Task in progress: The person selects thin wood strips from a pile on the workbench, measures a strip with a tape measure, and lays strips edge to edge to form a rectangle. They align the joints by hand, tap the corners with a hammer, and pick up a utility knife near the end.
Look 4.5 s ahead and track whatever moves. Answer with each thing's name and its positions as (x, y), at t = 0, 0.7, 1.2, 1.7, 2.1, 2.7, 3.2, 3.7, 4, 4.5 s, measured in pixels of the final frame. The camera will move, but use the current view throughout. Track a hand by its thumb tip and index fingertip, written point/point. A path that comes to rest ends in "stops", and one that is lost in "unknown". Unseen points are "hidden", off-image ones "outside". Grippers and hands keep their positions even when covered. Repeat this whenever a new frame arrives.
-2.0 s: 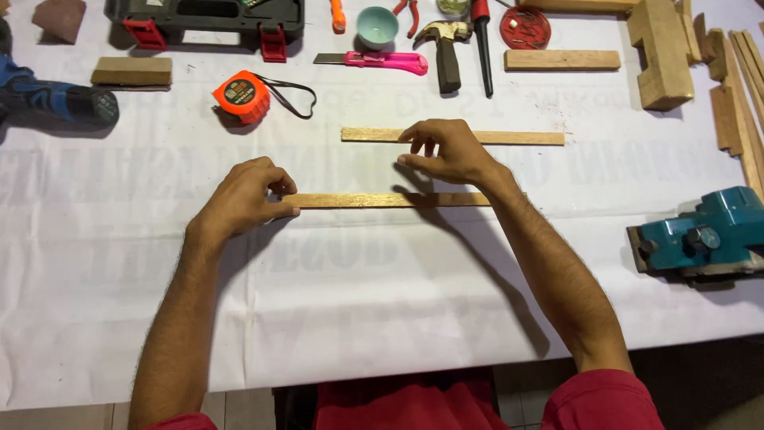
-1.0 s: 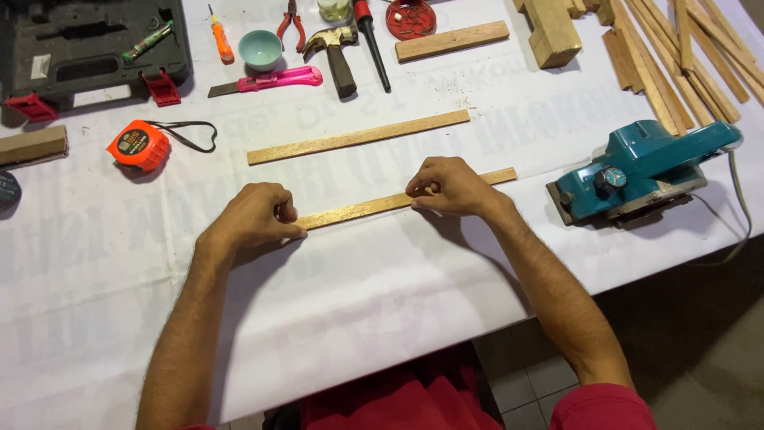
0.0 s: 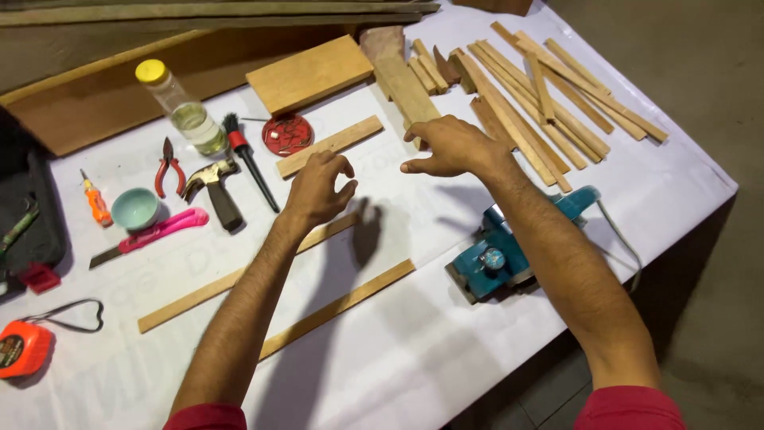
notched wooden block: (408, 96) (408, 96) (409, 94) (411, 84) (394, 74) (280, 191) (235, 283) (236, 280) (226, 254) (222, 264)
left hand: (353, 186)/(347, 176) (377, 119)/(378, 89) (383, 97)/(405, 72) (390, 96)/(405, 73) (374, 97)/(385, 62) (261, 222)/(235, 155) (224, 323)/(187, 280) (225, 321)/(197, 281) (156, 268)/(169, 265) (138, 266)/(161, 291)
right hand: (405, 171)/(412, 140) (428, 119)/(436, 80) (413, 119)/(431, 95) (415, 113)/(435, 92) (402, 111)/(426, 81) (320, 220)/(309, 168) (287, 289)/(255, 251) (273, 288)/(254, 249) (265, 210)/(269, 208) (255, 218)/(262, 231)

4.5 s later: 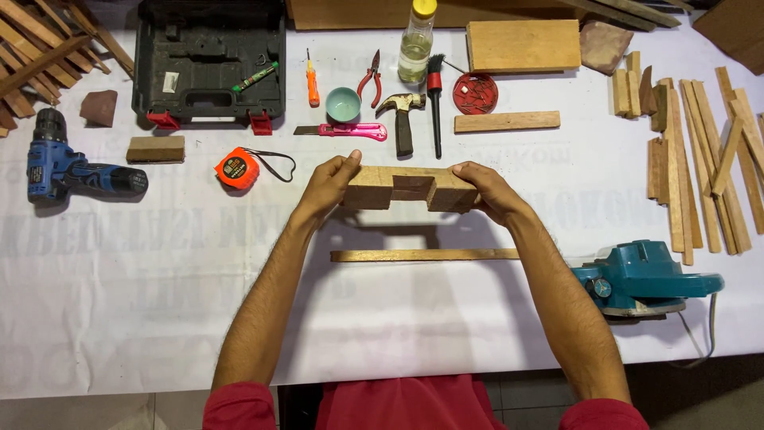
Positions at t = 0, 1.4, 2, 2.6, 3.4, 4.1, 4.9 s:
long thin wood strip: (430, 254) (430, 254) (430, 254) (430, 254) (430, 254) (427, 256) (411, 272)
notched wooden block: (409, 186) (632, 119) (616, 122) stops
left hand: (357, 154)/(353, 180) (607, 117)/(617, 83) (588, 135)/(599, 106) (554, 120)/(567, 85) (361, 202)/(357, 187) (333, 281)/(320, 268) (320, 205)/(312, 186)
right hand: (457, 167)/(448, 177) (612, 163)/(650, 150) (601, 155)/(640, 139) (587, 143)/(616, 124) (431, 219)/(435, 208) (413, 277)/(407, 261) (435, 210)/(432, 189)

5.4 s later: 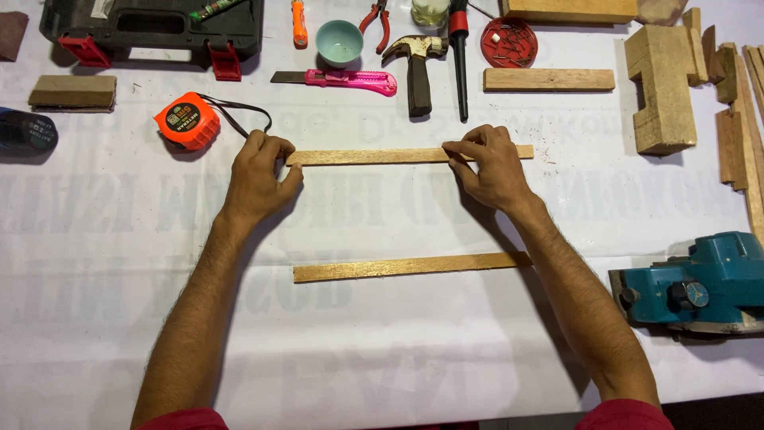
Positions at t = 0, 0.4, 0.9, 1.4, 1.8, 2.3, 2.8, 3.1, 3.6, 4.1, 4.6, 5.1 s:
orange tape measure: (187, 122) (187, 122) (192, 126) (234, 122) (315, 153) (437, 158) (494, 157) (496, 161) (454, 148) (219, 172) (153, 132) (148, 138)
left hand: (296, 167)/(290, 152) (291, 170)/(280, 153) (209, 152)/(137, 110) (235, 153)/(202, 119) (285, 158)/(297, 149) (268, 155)/(267, 153) (273, 162)/(273, 158) (276, 161)/(275, 157) (257, 154)/(254, 143) (221, 160)/(212, 145) (166, 121)/(145, 118) (161, 128)/(146, 122)
right hand: (452, 162)/(447, 149) (441, 167)/(439, 149) (316, 165)/(316, 144) (249, 190)/(221, 101) (298, 192)/(260, 126) (405, 176)/(416, 160) (472, 166)/(474, 155) (478, 169)/(478, 159) (431, 171)/(444, 145) (223, 205)/(218, 150) (180, 161)/(172, 111) (202, 157)/(187, 109)

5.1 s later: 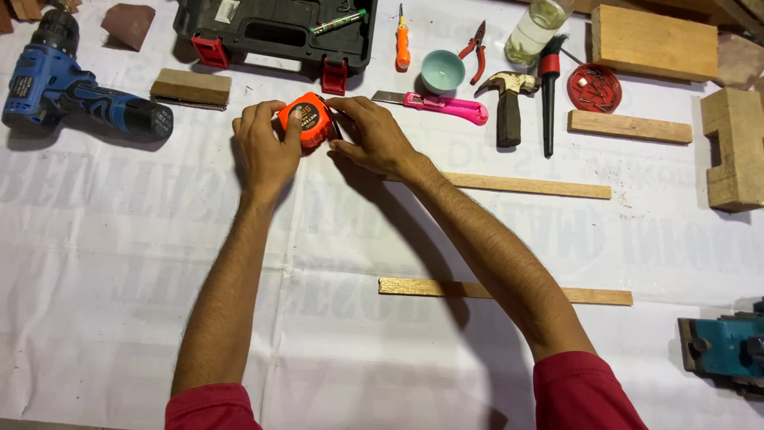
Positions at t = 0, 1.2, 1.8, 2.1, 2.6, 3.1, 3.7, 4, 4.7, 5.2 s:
orange tape measure: (306, 121) (512, 153) (512, 153) (512, 153) hidden hidden hidden hidden hidden hidden
left hand: (299, 115)/(284, 109) (640, 153)/(638, 135) outside outside outside outside outside outside outside outside
right hand: (332, 146)/(328, 101) (676, 185)/(705, 148) outside outside outside outside outside outside outside outside

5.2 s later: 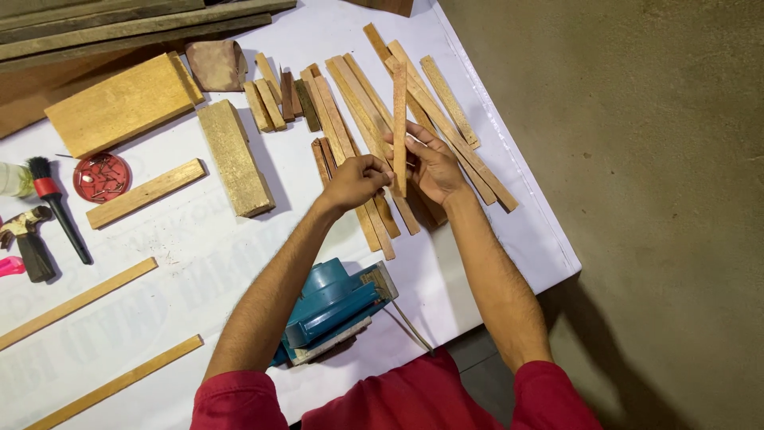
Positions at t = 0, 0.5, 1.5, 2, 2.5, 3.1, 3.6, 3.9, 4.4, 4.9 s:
short thin wood strip: (400, 127) (390, 124) (394, 105) (402, 116) (418, 152) (418, 147) (411, 110) (410, 108) (380, 116) (259, 182)
short thin wood strip: (450, 102) (450, 102) (450, 102) (450, 102) (441, 86) (434, 90) (420, 106) (417, 103) (384, 111) (257, 181)
left hand: (392, 174)/(388, 177) (388, 138)/(382, 143) (401, 113)/(400, 115) (407, 121)/(402, 127) (418, 131)/(423, 104) (420, 137)/(422, 108) (412, 102)/(403, 112) (389, 113)/(389, 115) (363, 122)/(355, 113) (234, 191)/(239, 173)
right hand: (408, 140)/(400, 122) (397, 143)/(393, 121) (412, 139)/(414, 117) (416, 141)/(418, 127) (460, 124)/(462, 114) (450, 128)/(455, 116) (428, 131)/(439, 123) (425, 129)/(435, 126) (405, 147)/(411, 133) (301, 217)/(295, 198)

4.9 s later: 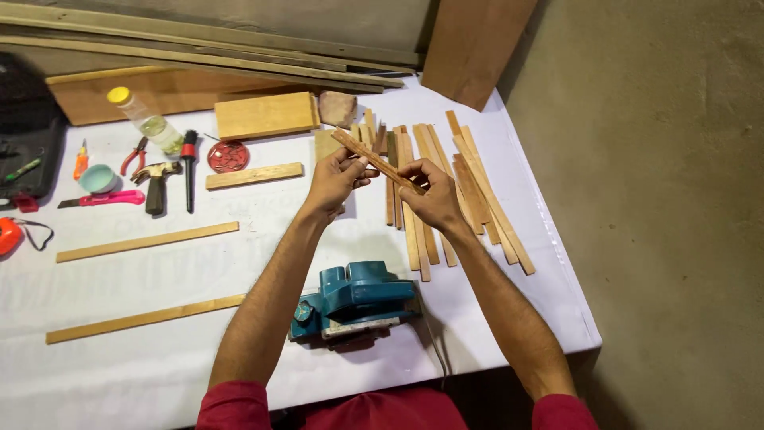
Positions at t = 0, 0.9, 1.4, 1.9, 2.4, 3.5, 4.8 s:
long thin wood strip: (149, 241) (149, 241) (149, 241) (149, 241) (149, 241) (149, 241) (172, 227)
short thin wood strip: (376, 164) (138, 182) (60, 197) (95, 217) (122, 233) (122, 241) (97, 255)
short thin wood strip: (378, 160) (132, 180) (53, 196) (88, 214) (117, 232) (120, 240) (96, 252)
left hand: (365, 158)/(368, 151) (97, 177)/(107, 175) (15, 205)/(16, 198) (55, 232)/(57, 222) (90, 247)/(85, 236) (88, 246)/(79, 241) (49, 262)/(38, 246)
right hand: (403, 189)/(403, 175) (183, 174)/(186, 170) (108, 185)/(112, 177) (130, 210)/(130, 197) (156, 226)/(155, 214) (157, 242)/(161, 234) (105, 238)/(111, 222)

